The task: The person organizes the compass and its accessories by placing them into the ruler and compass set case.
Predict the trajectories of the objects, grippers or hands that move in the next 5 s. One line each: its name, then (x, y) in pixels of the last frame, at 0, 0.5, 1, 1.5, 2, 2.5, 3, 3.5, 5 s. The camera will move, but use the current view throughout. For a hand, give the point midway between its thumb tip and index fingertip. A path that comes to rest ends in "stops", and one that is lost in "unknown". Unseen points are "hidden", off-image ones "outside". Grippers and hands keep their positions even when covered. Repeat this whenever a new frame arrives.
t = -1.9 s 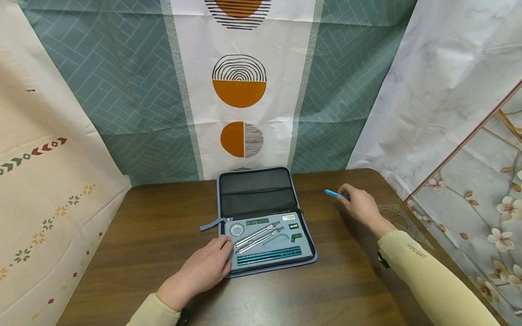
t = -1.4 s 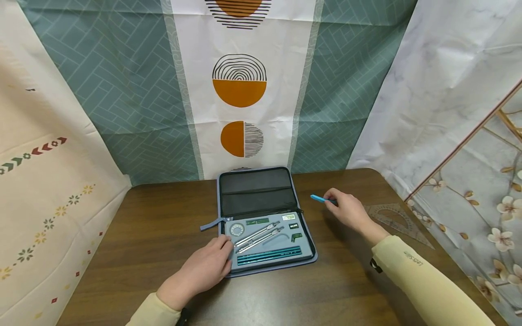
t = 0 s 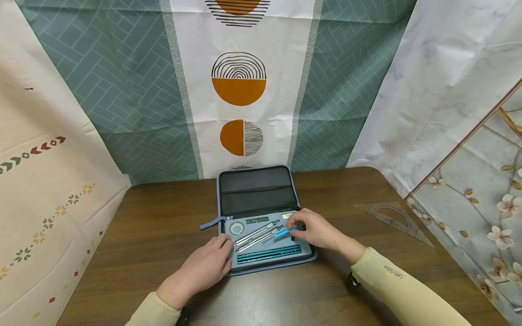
small light blue plastic lead container: (285, 232) (278, 236) (277, 237) stops
right hand: (288, 233) (279, 236) (278, 238) (276, 240) (276, 242) (276, 242) (275, 242) (277, 241) (354, 204)

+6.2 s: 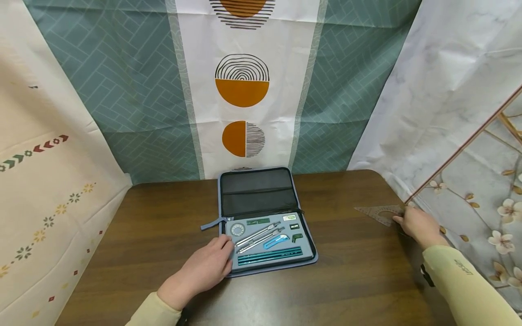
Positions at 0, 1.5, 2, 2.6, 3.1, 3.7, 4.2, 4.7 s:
clear plastic triangle ruler: (393, 217) hidden (385, 220) (382, 220) (375, 217) (367, 214) (354, 213) (343, 212)
left hand: (230, 255) (230, 255) (230, 254) (230, 255) (229, 243) (221, 217) (215, 200) (213, 194)

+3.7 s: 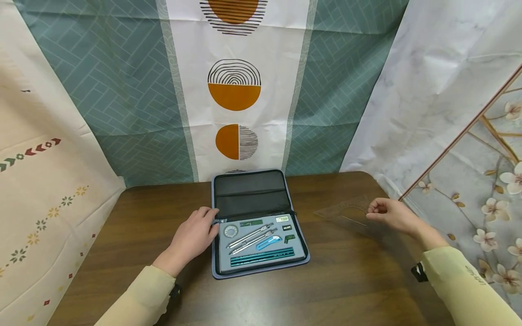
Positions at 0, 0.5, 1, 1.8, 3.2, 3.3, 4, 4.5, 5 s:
clear plastic triangle ruler: (356, 214) (343, 212) (332, 211) (320, 211) (284, 209) (282, 209) (274, 206) (266, 198) (255, 188)
left hand: (214, 219) (209, 202) (206, 196) (211, 198) (207, 201) stops
right hand: (366, 216) (356, 213) (346, 213) (334, 214) (303, 211) (302, 211) (297, 206) (286, 196) (274, 185)

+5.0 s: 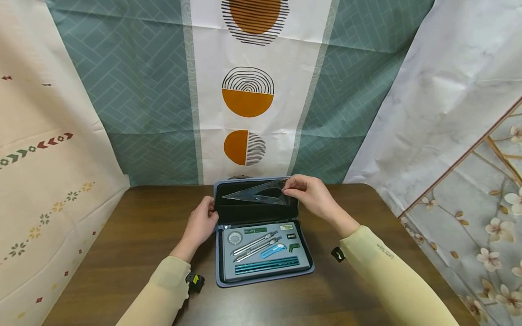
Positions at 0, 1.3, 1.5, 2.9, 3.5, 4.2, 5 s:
blue zippered drafting set case: (261, 231) (261, 232) (262, 232) (262, 231) (264, 235) (268, 247) (267, 244)
clear plastic triangle ruler: (264, 194) (258, 195) (258, 196) (261, 202) (263, 209) hidden hidden
left hand: (213, 208) (213, 209) (213, 208) (220, 200) (226, 198) (244, 231) (257, 272)
right hand: (283, 192) (276, 193) (273, 194) (273, 203) (284, 220) (314, 225) (308, 221)

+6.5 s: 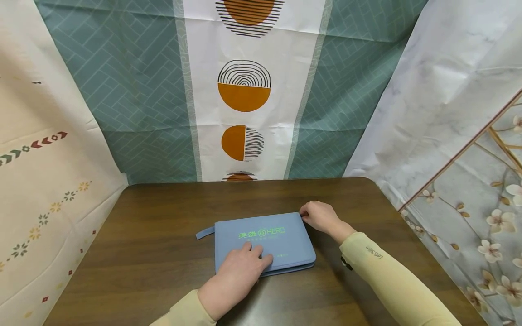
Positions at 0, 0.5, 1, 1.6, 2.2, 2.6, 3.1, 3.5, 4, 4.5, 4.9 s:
right hand: (300, 219) (302, 220) (303, 223) (308, 227) (314, 233) (316, 245) (319, 259) (322, 272) (320, 276) (315, 260) (308, 242)

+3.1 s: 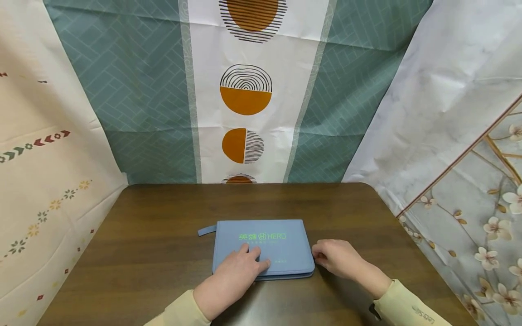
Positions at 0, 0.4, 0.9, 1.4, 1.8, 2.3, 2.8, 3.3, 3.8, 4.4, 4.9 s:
blue zippered drafting set case: (263, 248) (262, 247) (263, 247) (258, 243) (254, 241) (250, 241) stops
left hand: (257, 268) (257, 270) (257, 269) (256, 268) (255, 277) (252, 283) (251, 282) (262, 284) stops
right hand: (317, 263) (319, 275) (318, 279) (313, 263) (307, 246) (297, 229) (290, 220) (280, 213) (275, 210) (276, 212) (275, 223)

